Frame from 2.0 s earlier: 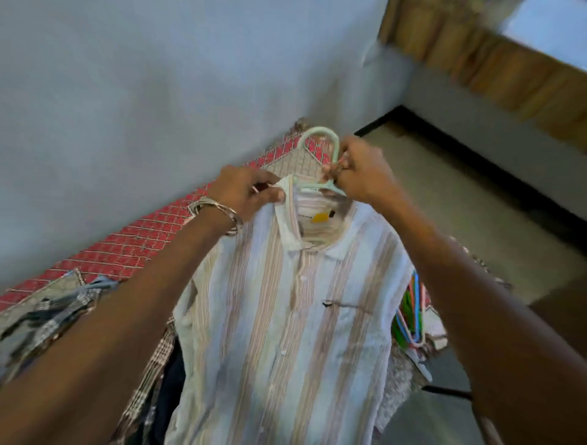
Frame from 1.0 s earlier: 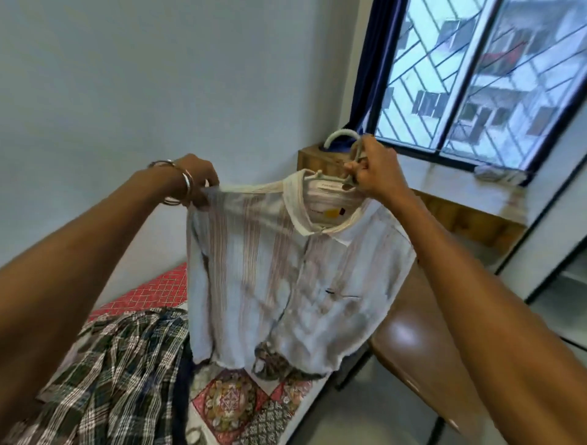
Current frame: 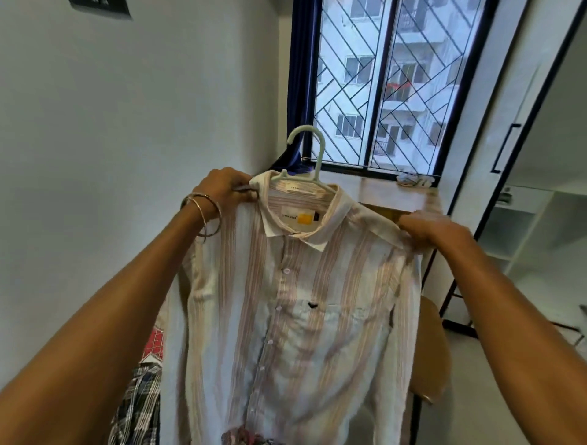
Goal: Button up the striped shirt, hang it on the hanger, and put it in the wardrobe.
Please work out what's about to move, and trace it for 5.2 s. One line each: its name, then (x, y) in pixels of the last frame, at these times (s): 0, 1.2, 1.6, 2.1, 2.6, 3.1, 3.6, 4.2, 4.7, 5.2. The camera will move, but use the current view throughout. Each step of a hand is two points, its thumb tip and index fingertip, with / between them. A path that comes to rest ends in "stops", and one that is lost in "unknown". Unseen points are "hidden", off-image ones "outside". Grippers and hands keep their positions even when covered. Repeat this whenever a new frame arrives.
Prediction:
striped shirt: (284, 321) outside outside outside outside outside outside outside outside outside
pale green plastic hanger: (308, 181) outside outside outside outside outside outside outside outside outside
left hand: (255, 195)/(253, 197) outside outside outside outside outside outside outside outside outside
right hand: (401, 244)/(400, 239) outside outside outside outside outside outside outside outside outside

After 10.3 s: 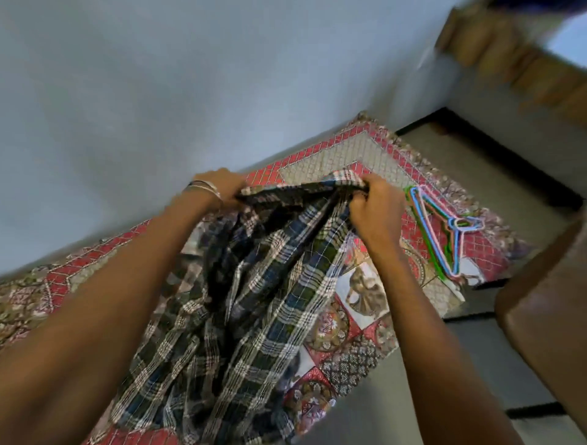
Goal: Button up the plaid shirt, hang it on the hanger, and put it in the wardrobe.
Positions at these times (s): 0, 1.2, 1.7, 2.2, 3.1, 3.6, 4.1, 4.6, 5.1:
plaid shirt: (248, 307) outside outside (449, 270) (361, 240) (355, 248) (354, 253) (353, 260) (351, 266)
left hand: (248, 207)/(245, 195) outside/(572, 74) unknown

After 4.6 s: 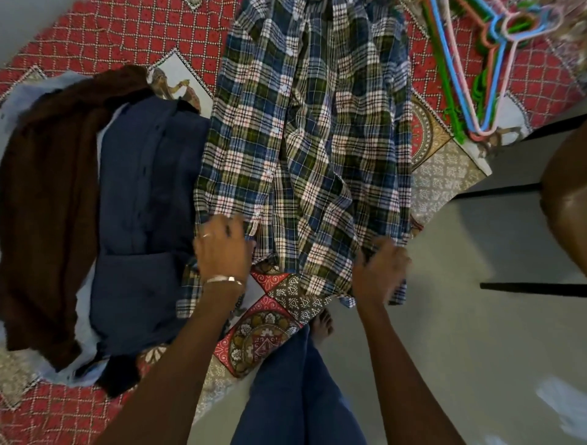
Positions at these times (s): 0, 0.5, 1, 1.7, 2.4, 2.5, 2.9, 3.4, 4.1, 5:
left hand: (249, 244)/(235, 220) (252, 209)/(254, 210) (277, 228)/(279, 226) (299, 230)/(301, 232) (298, 223)/(299, 221) (296, 221)/(297, 221) (303, 217)/(301, 221) (299, 215)/(300, 204) (312, 178)/(292, 172) (304, 178)/(301, 182)
right hand: (360, 252)/(378, 244) (322, 243)/(326, 236) (326, 240)/(325, 231) (327, 234)/(328, 229) (310, 230)/(308, 218) (308, 228)/(305, 220) (312, 224)/(306, 228) (304, 223)/(306, 223) (315, 188)/(326, 181) (313, 184)/(310, 180)

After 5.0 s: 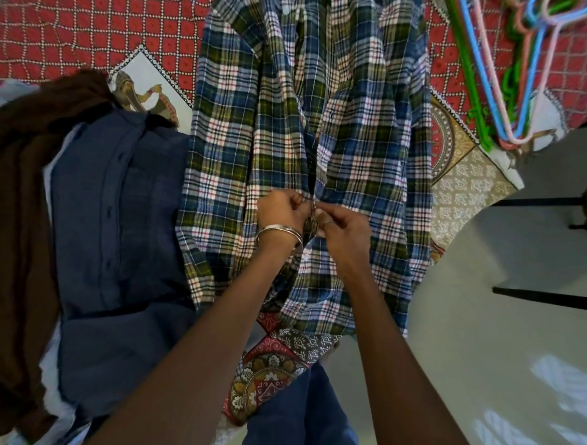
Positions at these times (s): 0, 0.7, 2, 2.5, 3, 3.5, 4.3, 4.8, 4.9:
plaid shirt: (310, 163) (307, 165) (312, 159) (312, 158) (317, 150) (312, 153) (320, 160) (316, 160) (315, 160)
left hand: (307, 201)/(304, 207) (311, 196)/(307, 207) (298, 178)/(294, 175) (222, 187)/(222, 193) (183, 150)/(151, 142) (262, 208)/(258, 217) (253, 223)/(246, 195) (304, 189)/(307, 190) (303, 180)/(310, 180)
right hand: (319, 210)/(315, 205) (310, 210)/(312, 208) (346, 198)/(341, 197) (393, 212)/(393, 219) (385, 192)/(386, 200) (384, 225)/(393, 223) (387, 235)/(415, 209) (323, 200)/(359, 186) (330, 199)/(357, 186)

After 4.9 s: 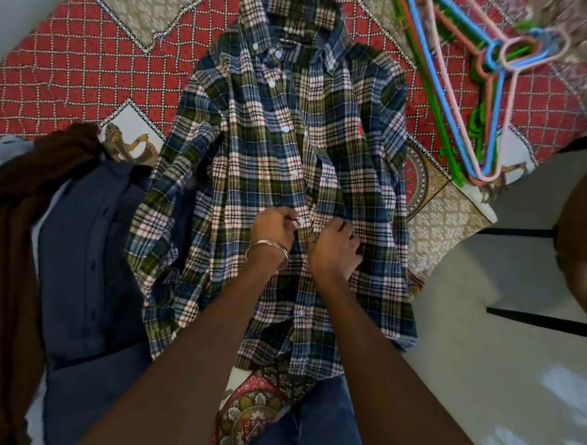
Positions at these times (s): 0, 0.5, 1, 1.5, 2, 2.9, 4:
left hand: (287, 217)/(294, 216) (301, 217)/(299, 217) (300, 217)/(299, 221) (308, 218)/(308, 222) (315, 214)/(312, 220) (309, 206)/(309, 217) (241, 237)/(225, 226)
right hand: (313, 235)/(339, 221) (320, 233)/(336, 223) (336, 220)/(320, 199) (330, 216)/(343, 200) (328, 215)/(344, 196) (317, 216)/(339, 197) (379, 244)/(375, 245)

